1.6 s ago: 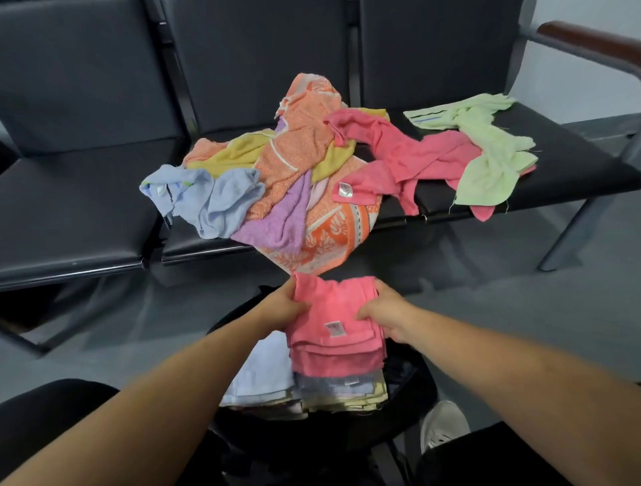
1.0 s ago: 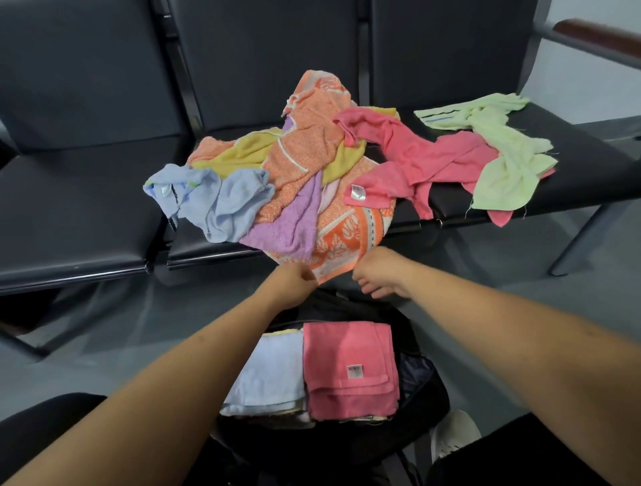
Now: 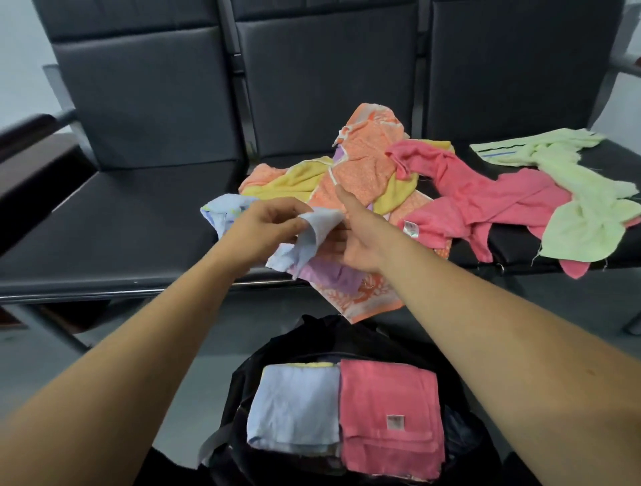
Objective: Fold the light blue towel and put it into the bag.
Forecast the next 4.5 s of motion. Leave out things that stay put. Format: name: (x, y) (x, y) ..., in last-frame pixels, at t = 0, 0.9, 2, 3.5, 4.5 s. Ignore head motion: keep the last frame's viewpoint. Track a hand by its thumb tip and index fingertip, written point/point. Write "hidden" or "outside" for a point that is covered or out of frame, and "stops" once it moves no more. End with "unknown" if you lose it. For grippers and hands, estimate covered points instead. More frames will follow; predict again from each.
light blue striped towel: (295, 238) (335, 317) (327, 336) (307, 337) (333, 332)
left hand: (306, 223)/(314, 224) (319, 304)/(337, 290) (311, 268)/(309, 263) (294, 257)/(277, 264) (288, 270)/(301, 244)
right hand: (326, 190)/(314, 226) (350, 212)/(344, 219) (339, 248)/(360, 238) (367, 253)/(387, 259) (370, 214)/(371, 227)

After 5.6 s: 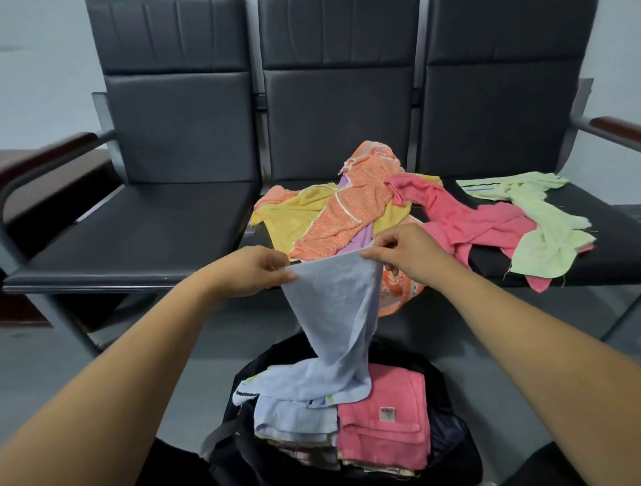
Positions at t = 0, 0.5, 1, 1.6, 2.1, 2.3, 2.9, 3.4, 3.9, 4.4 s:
light blue striped towel: (335, 326) (322, 289) (334, 156) (334, 214) (340, 236) (366, 236) (357, 275) (369, 259) (372, 261) (356, 258)
left hand: (296, 274)/(281, 284) (279, 162)/(263, 164) outside outside (340, 74)/(348, 106) (342, 206)/(351, 209) (332, 184)/(346, 181) (320, 188)/(342, 203) (359, 224)/(360, 245) (327, 181)/(334, 185)
right hand: (362, 251)/(374, 263) (384, 139)/(378, 149) outside outside (364, 24)/(351, 18) (406, 50)/(394, 47) (396, 188)/(370, 202) (379, 194)/(363, 198) (398, 183)/(378, 178) (402, 189)/(385, 188)

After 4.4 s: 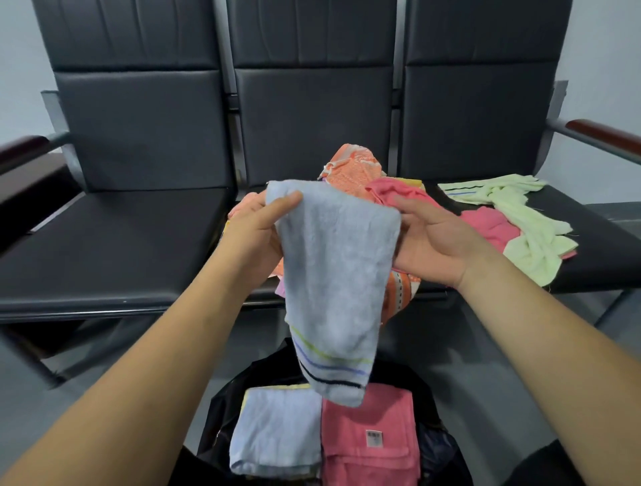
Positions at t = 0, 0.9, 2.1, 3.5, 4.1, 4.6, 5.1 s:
light blue striped towel: (335, 281) (349, 279) (352, 311) (348, 271) (352, 261) (342, 283) (294, 358)
left hand: (300, 196)/(309, 199) (299, 199)/(298, 196) (307, 228)/(300, 211) (312, 246)/(316, 242) (313, 255)/(317, 234) (292, 237)/(290, 239) (260, 294)/(254, 310)
right hand: (385, 203)/(366, 201) (403, 199)/(395, 199) (370, 239)/(375, 200) (369, 239)/(369, 230) (378, 253)/(373, 221) (366, 244)/(370, 238) (323, 314)/(331, 316)

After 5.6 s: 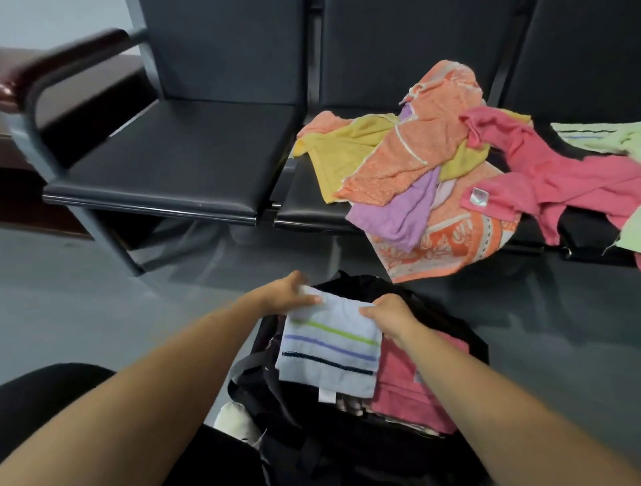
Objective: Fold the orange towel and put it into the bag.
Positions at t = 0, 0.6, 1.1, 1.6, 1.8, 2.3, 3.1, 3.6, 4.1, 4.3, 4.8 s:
light blue striped towel: (332, 343) (332, 327) stops
orange leaf-patterned towel: (416, 135) (416, 135) (418, 134) (388, 139) (391, 83) (438, 44) (493, 101) (495, 154) (499, 189) (487, 208) (518, 152)
left hand: (323, 298)/(308, 286) (351, 234)/(350, 239) (363, 174)/(345, 164) (357, 116)/(357, 123) (370, 42)/(372, 51) (356, 22)/(326, 44) unknown
right hand: (359, 311)/(373, 309) (387, 257)/(387, 264) (419, 176)/(422, 166) (393, 139)/(399, 145) (423, 52)/(433, 59) outside unknown

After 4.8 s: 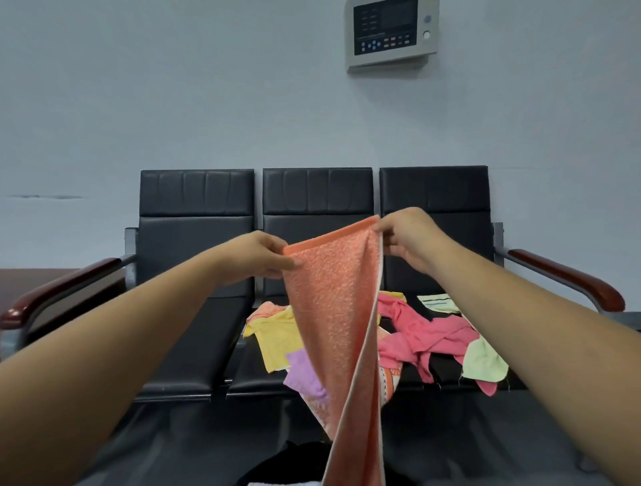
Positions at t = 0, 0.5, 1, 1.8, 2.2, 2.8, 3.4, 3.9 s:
orange leaf-patterned towel: (343, 336) (331, 341) (321, 352) (326, 352) (321, 365) (316, 356) (327, 351) (321, 356)
left hand: (304, 264)/(302, 267) (297, 210)/(299, 210) (304, 213)/(304, 219) (319, 265)/(332, 271) (320, 284)/(331, 295) (307, 303)/(314, 301) (300, 312)/(308, 297) (285, 297)/(296, 304)
right hand: (376, 233)/(369, 231) (372, 216)/(370, 210) (339, 231)/(328, 230) (367, 265)/(346, 282) (338, 308)/(336, 304) (332, 321)/(324, 324) (349, 295)/(337, 292) (354, 294)/(342, 297)

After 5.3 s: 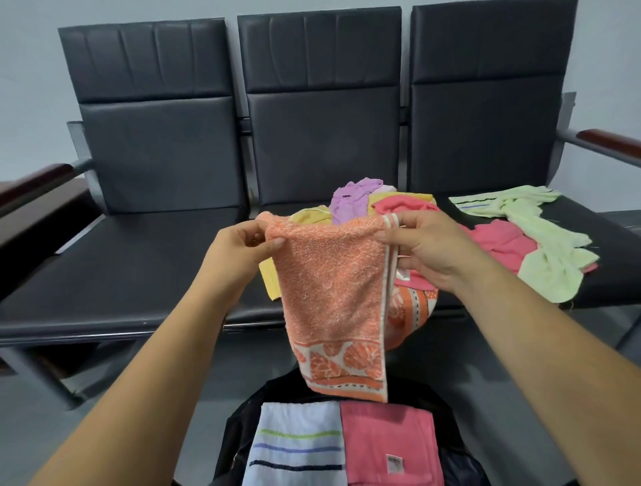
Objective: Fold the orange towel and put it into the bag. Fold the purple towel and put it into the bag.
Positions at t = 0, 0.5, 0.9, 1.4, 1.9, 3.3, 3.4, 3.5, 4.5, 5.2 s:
orange leaf-patterned towel: (335, 303) (340, 294) (338, 286) (353, 305) (340, 310) (376, 317) (386, 312) (380, 308) (399, 446) (390, 465)
left hand: (286, 242)/(290, 236) (282, 218)/(285, 226) (270, 207)/(269, 226) (308, 254)/(302, 214) (314, 267)/(322, 242) (333, 275)/(331, 252) (336, 283)/(330, 253) (334, 284)/(323, 250) (358, 378)/(350, 392) (350, 339)/(348, 344)
right hand: (374, 239)/(370, 231) (378, 227)/(375, 223) (377, 219)/(379, 219) (370, 240)/(392, 202) (358, 297)/(352, 269) (394, 261)/(393, 251) (401, 256)/(395, 255) (400, 270)/(396, 258) (417, 402)/(420, 411) (380, 343)/(376, 346)

